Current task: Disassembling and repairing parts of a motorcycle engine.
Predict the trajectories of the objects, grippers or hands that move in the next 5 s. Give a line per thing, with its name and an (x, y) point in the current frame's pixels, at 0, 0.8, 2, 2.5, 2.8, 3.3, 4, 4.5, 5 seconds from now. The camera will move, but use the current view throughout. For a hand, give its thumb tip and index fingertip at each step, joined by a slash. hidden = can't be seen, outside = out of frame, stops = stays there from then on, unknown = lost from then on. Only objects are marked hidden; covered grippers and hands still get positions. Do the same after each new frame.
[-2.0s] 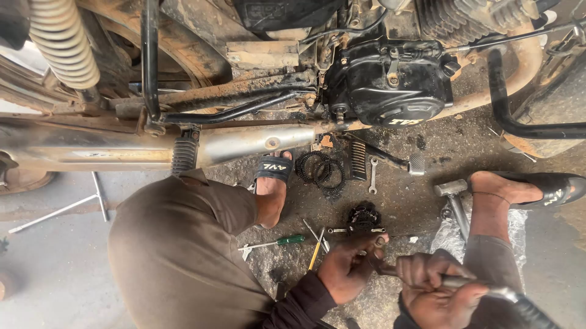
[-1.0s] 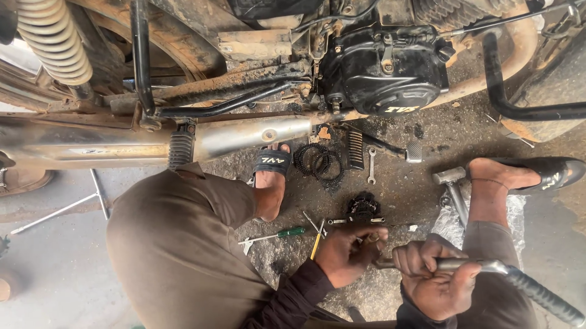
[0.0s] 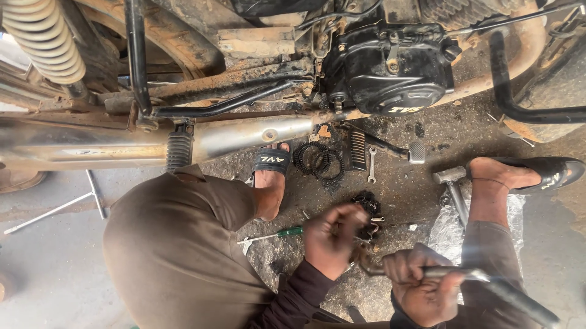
metal kick-start lever with rubber grip: (449, 272) (474, 244) (455, 267) (457, 281) (455, 280) (454, 282) (422, 209) (400, 140) (404, 130)
left hand: (356, 214)/(361, 213) (355, 193)/(361, 216) (366, 222)/(373, 232) (370, 226)/(378, 245) (373, 223)/(377, 245) (373, 231)/(380, 233) (330, 188)/(349, 197) (331, 128)/(343, 123) (335, 124)/(347, 124)
right hand: (466, 274)/(421, 280) (535, 262)/(448, 258) outside/(534, 283) (585, 312)/(540, 324) (585, 313)/(539, 323) (579, 319)/(535, 328) (513, 225)/(470, 235) (432, 137)/(411, 154) (447, 117)/(421, 137)

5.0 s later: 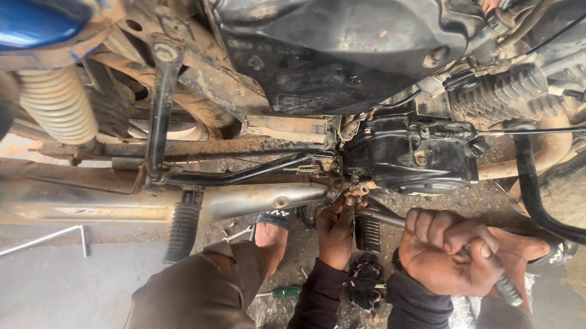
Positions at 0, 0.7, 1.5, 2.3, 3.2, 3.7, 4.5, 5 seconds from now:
metal kick-start lever with rubber grip: (426, 230) (421, 239) (417, 231) (417, 235) (441, 182) (443, 180) (417, 249) (400, 262)
left hand: (349, 201)/(360, 201) (345, 196)/(357, 191) (345, 191)/(360, 196) (343, 193)/(356, 200) (341, 225)/(345, 223) (341, 224)/(344, 220) (340, 220)/(342, 209) (338, 215)/(351, 220)
right hand: (480, 240)/(446, 249) (464, 244)/(415, 243) (456, 238)/(418, 239) (452, 234)/(412, 238) (525, 132)/(526, 155) outside/(520, 161) (463, 212)/(452, 207) (408, 288)/(395, 287)

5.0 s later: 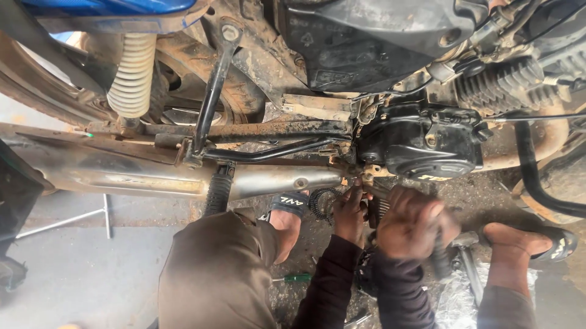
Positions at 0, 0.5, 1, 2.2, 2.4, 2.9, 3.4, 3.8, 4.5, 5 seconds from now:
metal kick-start lever with rubber grip: (417, 210) (418, 226) (424, 214) (419, 199) (419, 200) (413, 200) (416, 201) (413, 195) (431, 195) (440, 191)
left hand: (358, 182)/(369, 186) (356, 185)/(363, 194) (358, 182)/(370, 190) (357, 184)/(368, 179) (360, 186)/(366, 181) (365, 191)/(361, 180) (364, 192)/(362, 181) (361, 193)/(362, 187) (358, 180)/(350, 168) (383, 165)/(385, 154)
right hand: (428, 212)/(415, 219) (449, 231)/(422, 243) (453, 221)/(423, 226) (447, 195)/(425, 198) (444, 205)/(424, 206) (424, 210)/(402, 198) (412, 201)/(406, 162) (420, 203)/(436, 169) (444, 214)/(435, 187) (481, 210)/(442, 185)

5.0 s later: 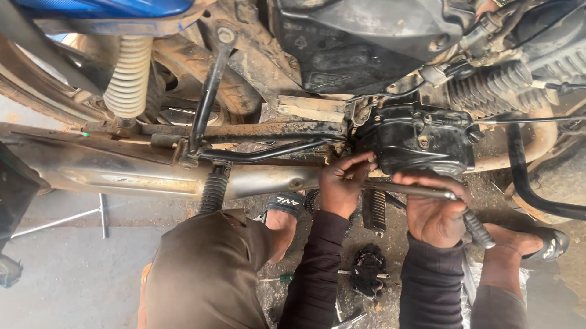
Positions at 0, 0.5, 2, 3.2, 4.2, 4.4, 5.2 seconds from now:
metal kick-start lever with rubber grip: (423, 191) (424, 194) (439, 154) (367, 208) (355, 225) (338, 226) (405, 208)
left hand: (370, 166)/(371, 155) (376, 169)/(375, 164) (350, 189)/(347, 175) (334, 181)/(358, 186) (331, 176)/(353, 193) (337, 177)/(359, 193) (338, 158)/(362, 170)
right hand: (460, 209)/(424, 185) (437, 259)/(427, 247) (551, 155)/(504, 134) (392, 219)/(398, 230) (333, 252)/(341, 246) (302, 229)/(314, 228) (411, 192)/(395, 205)

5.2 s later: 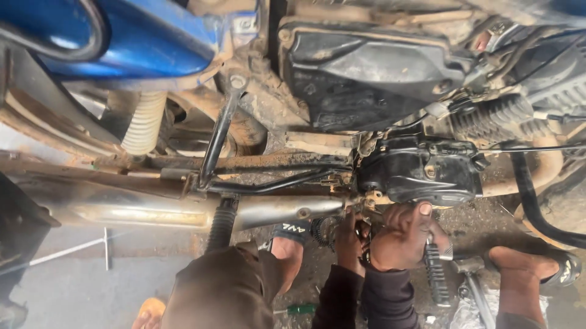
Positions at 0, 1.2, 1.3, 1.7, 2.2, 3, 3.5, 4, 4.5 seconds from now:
metal kick-start lever with rubber grip: (417, 228) (390, 251) (384, 245) (347, 209) (408, 239) (414, 232) (411, 223) stops
left hand: (347, 177)/(371, 188) (355, 195)/(375, 204) (353, 196)/(372, 199) (355, 195)/(373, 203) (354, 198)/(369, 217) (356, 194)/(369, 213) (358, 217)/(376, 221) (388, 257)/(392, 222) (375, 234)/(374, 228)
right hand: (423, 213)/(407, 226) (394, 239)/(388, 246) (373, 226)/(369, 229) (319, 196)/(326, 207) (407, 233)/(393, 240) (401, 213)/(406, 211) (400, 256)/(404, 245) (388, 260)/(389, 249) (400, 231)/(405, 224)

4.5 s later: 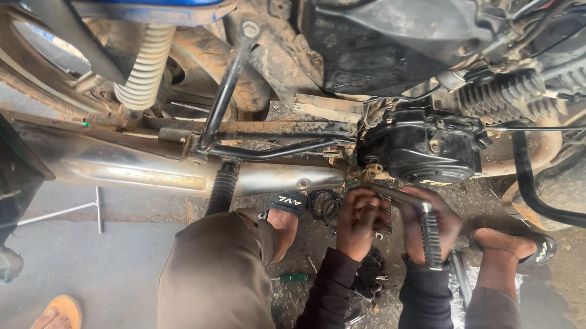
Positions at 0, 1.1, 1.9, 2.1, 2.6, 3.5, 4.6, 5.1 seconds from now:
metal kick-start lever with rubber grip: (407, 198) (407, 198) (413, 187) (397, 190) (368, 181) (384, 185) (409, 199) (400, 192)
black clutch plate ring: (322, 204) (327, 186) (313, 218) (313, 218) (313, 218) (313, 218) (313, 218) hidden
left hand: (374, 201)/(373, 196) (326, 205)/(329, 202) (421, 203)/(409, 156) (408, 209)/(404, 183) (364, 198)/(375, 175) (356, 201)/(380, 174) (391, 167)/(383, 153) (385, 170)/(382, 159)
right hand: (399, 197)/(406, 191) (325, 193)/(328, 187) (374, 239)/(375, 232) (404, 223)/(409, 217) (385, 159)/(388, 147) (375, 181)/(382, 146) (403, 207)/(401, 197) (372, 268)/(373, 257)

